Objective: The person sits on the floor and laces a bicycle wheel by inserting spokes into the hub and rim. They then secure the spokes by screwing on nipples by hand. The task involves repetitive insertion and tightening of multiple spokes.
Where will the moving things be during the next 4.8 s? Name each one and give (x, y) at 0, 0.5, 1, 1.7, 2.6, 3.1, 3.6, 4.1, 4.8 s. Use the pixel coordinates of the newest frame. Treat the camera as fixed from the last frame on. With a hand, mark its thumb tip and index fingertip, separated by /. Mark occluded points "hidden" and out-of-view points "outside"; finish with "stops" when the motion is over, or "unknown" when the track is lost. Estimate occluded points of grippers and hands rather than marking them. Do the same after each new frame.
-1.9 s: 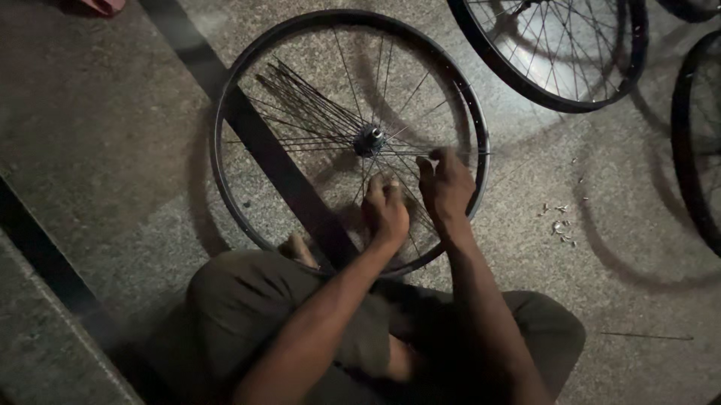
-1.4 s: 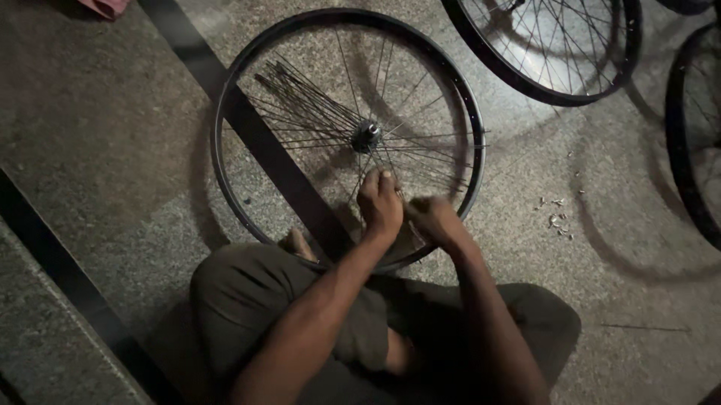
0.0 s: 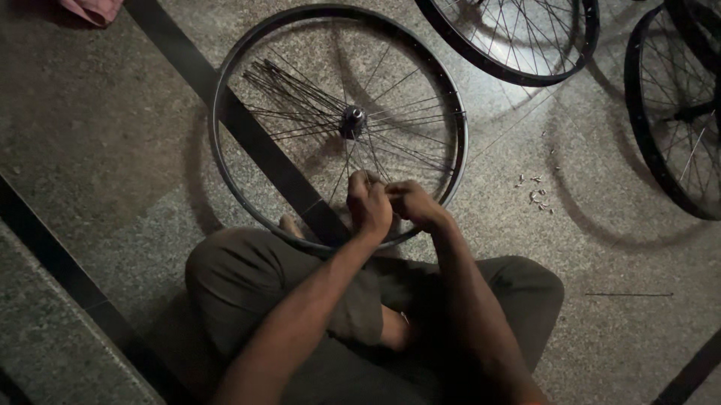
partly laced black bicycle wheel: (345, 125) (348, 124) (345, 118) (348, 141) (348, 124) (353, 126) (349, 126) stops
handful of silver spoke nipples: hidden hidden (440, 203) (437, 229) (437, 219) hidden hidden hidden (402, 251)
left hand: (376, 183)/(375, 179) (378, 175)/(379, 175) (388, 191)/(382, 198) (391, 220)/(381, 221) (400, 211)/(389, 216) (404, 214)/(392, 217) (401, 218)/(389, 216) (402, 218)/(392, 219) (402, 208)/(391, 205)
right hand: (384, 199)/(382, 203) (403, 176)/(405, 189) (436, 194)/(431, 184) (453, 211)/(449, 214) (453, 206)/(447, 204) (427, 229)/(428, 219) (427, 224)/(425, 218) (429, 223)/(429, 217) (400, 240)/(399, 234)

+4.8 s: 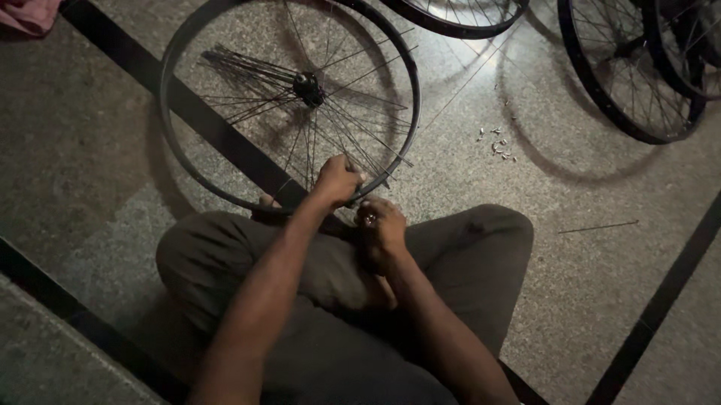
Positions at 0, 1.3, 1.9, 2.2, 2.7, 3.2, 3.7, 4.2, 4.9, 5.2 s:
partly laced black bicycle wheel: (300, 96) (304, 97) (301, 98) (302, 100) (302, 98) (305, 96) (294, 95) (302, 106) (290, 98) (286, 105)
handful of silver spoke nipples: (371, 218) (368, 216) (364, 212) (362, 210) hidden hidden hidden (427, 191) (390, 189) hidden
left hand: (365, 176)/(354, 175) (367, 176)/(356, 174) (364, 179)/(356, 175) (366, 181)/(354, 176) (366, 180)/(354, 177) (359, 167)/(348, 162) (374, 156)/(372, 152) (381, 169)/(376, 173) (346, 185)/(337, 183) (343, 181)/(333, 178)
right hand: (367, 208)/(366, 202) (369, 200)/(370, 194) (372, 202)/(376, 191) (379, 195)/(368, 201) (368, 199)/(365, 193) (377, 193)/(368, 199) (411, 186)/(417, 179) (445, 186)/(443, 176) (405, 175)/(398, 174) (398, 178)/(393, 175)

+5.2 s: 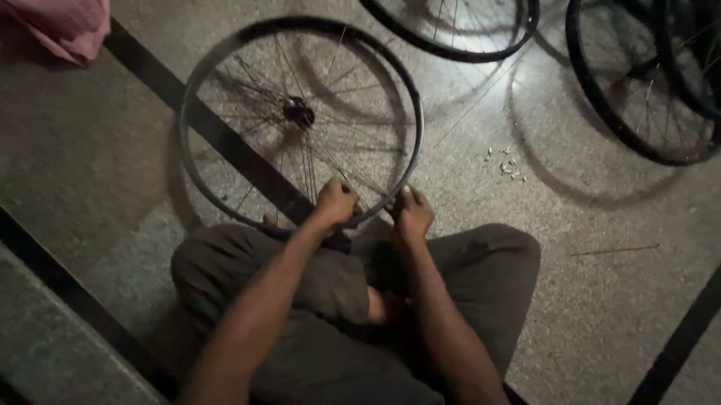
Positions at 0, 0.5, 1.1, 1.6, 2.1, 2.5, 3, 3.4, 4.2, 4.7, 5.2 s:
handful of silver spoke nipples: hidden hidden hidden hidden (370, 223) (371, 223) hidden hidden hidden (379, 217) (411, 197)
left hand: (353, 190)/(344, 187) (361, 190)/(348, 185) (355, 191)/(344, 183) (360, 189)/(349, 184) (355, 185)/(346, 178) (354, 187)/(347, 182) (359, 188)/(348, 182) (358, 187)/(348, 180) (359, 188)/(349, 185) (347, 185)/(341, 179) (330, 158)/(322, 154)
right hand: (407, 188)/(403, 185) (403, 185)/(402, 181) (402, 178)/(401, 176) (407, 186)/(405, 180) (367, 210)/(367, 203) (368, 208)/(368, 203) (368, 203)/(360, 198) (372, 205)/(373, 196) (372, 201)/(366, 196) (385, 204)/(381, 211) (421, 184)/(417, 179)

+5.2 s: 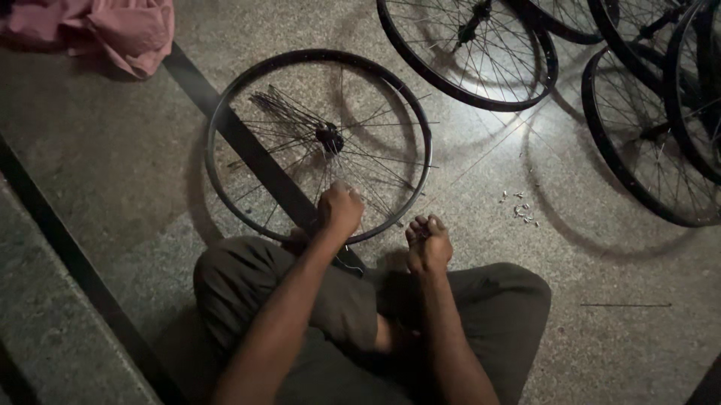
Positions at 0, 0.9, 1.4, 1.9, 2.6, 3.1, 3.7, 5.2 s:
handful of silver spoke nipples: (422, 233) (409, 231) (406, 233) (404, 233) (406, 234) hidden hidden (389, 249)
left hand: (349, 188)/(342, 184) (345, 149)/(353, 154) (362, 163)/(351, 163) (371, 166)/(375, 163) (348, 167)/(349, 166) (381, 216)/(375, 218) (381, 212)/(375, 214) (388, 210)/(375, 209)
right hand: (434, 221)/(430, 216) (416, 216)/(410, 213) (413, 216)/(407, 212) (412, 216)/(407, 215) (407, 214)/(404, 215) (408, 215)/(403, 213) (408, 216)/(404, 216) (389, 232)/(391, 227)

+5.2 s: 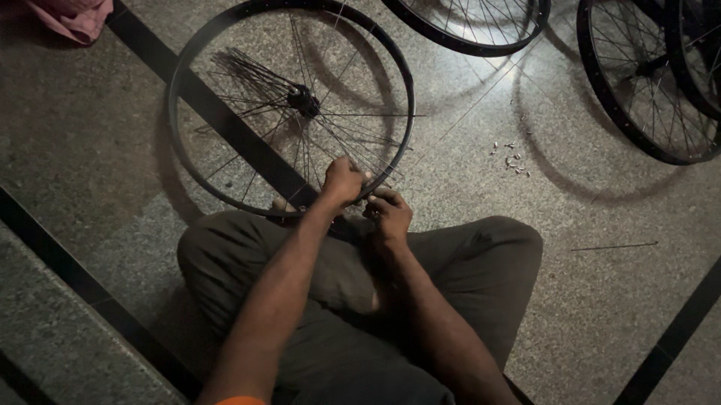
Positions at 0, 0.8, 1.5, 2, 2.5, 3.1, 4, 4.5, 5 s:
partly laced black bicycle wheel: (297, 105) (298, 103) (301, 104) (295, 106) (290, 107) (317, 115) (311, 107) stops
handful of silver spoke nipples: (374, 214) (367, 201) hidden hidden hidden hidden hidden hidden (411, 192)
left hand: (370, 174)/(357, 174) (370, 177)/(358, 176) (352, 165)/(345, 154) (367, 179)/(358, 180) (388, 155)/(372, 157) (357, 193)/(355, 199) (365, 194)/(357, 189) stops
right hand: (373, 197)/(375, 191) (376, 193)/(373, 187) (388, 196)/(381, 192) (419, 187)/(419, 179) (421, 181)/(421, 176) (417, 183)/(417, 182) (418, 176)/(415, 176) (417, 176)/(417, 174) (417, 176)/(420, 172)

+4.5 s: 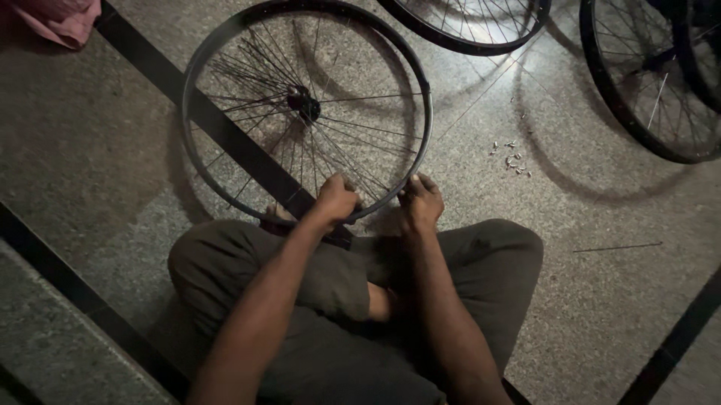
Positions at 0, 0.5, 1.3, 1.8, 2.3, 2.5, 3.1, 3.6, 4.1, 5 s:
handful of silver spoke nipples: hidden (409, 192) (411, 192) (377, 220) (378, 220) hidden hidden hidden hidden hidden
left hand: (357, 196)/(352, 190) (359, 193)/(355, 193) (364, 193)/(356, 193) (364, 182)/(355, 182) (363, 180)/(358, 182) (362, 181)/(358, 182) (367, 180)/(358, 180) (368, 181)/(356, 179) (353, 177)/(350, 177) (348, 148)/(325, 133)
right hand: (415, 176)/(416, 174) (415, 176)/(418, 172) (416, 176)/(417, 172) (372, 204)/(375, 202) (374, 203)/(376, 200) (374, 201)/(378, 196) (377, 199)/(378, 189) (384, 195)/(376, 203) (403, 191)/(391, 195) (317, 101)/(314, 96)

